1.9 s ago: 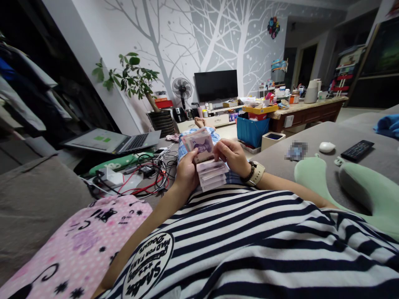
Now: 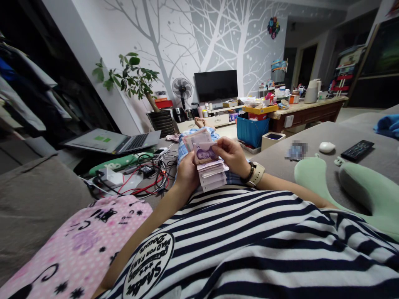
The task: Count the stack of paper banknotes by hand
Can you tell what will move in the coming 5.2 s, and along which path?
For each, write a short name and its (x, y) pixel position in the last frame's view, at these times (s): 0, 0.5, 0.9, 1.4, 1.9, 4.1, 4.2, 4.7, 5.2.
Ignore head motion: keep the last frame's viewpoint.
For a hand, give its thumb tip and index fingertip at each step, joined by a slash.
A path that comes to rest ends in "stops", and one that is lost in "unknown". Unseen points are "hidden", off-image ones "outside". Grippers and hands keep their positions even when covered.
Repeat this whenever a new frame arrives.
right hand: (203, 148)/(216, 150) (206, 145)/(215, 152) (212, 143)/(217, 155) (203, 146)/(219, 151) (207, 141)/(221, 152) (205, 146)/(216, 152) (205, 146)/(217, 152) (211, 142)/(218, 155) (205, 143)/(219, 151)

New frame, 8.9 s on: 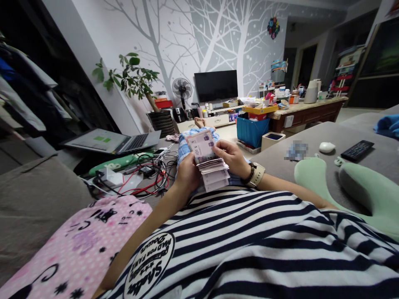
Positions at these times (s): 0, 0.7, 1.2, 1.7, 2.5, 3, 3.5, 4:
right hand: (204, 148)/(217, 154) (206, 157)/(212, 161) (204, 150)/(218, 157) (202, 146)/(219, 153) (203, 150)/(217, 151) (204, 151)/(216, 155) (208, 148)/(217, 158) (204, 143)/(220, 152)

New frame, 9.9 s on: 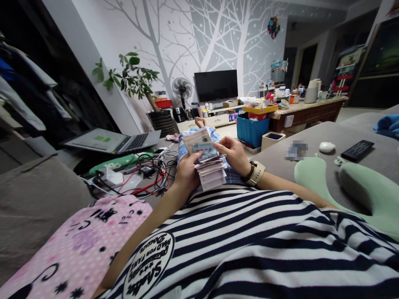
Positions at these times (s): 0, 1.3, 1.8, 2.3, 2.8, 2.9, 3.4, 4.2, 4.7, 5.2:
left hand: (203, 150)/(200, 141) (201, 142)/(204, 141) (201, 140)/(207, 139) (201, 145)/(204, 141) (200, 149)/(201, 143) (201, 150)/(200, 142) (198, 144)/(202, 142) (197, 139)/(203, 141) stops
right hand: (205, 142)/(219, 150) (205, 148)/(216, 153) (206, 149)/(216, 155) (206, 149)/(218, 157) (208, 142)/(219, 153) (206, 141)/(219, 148) (204, 146)/(220, 152) (204, 151)/(214, 154) stops

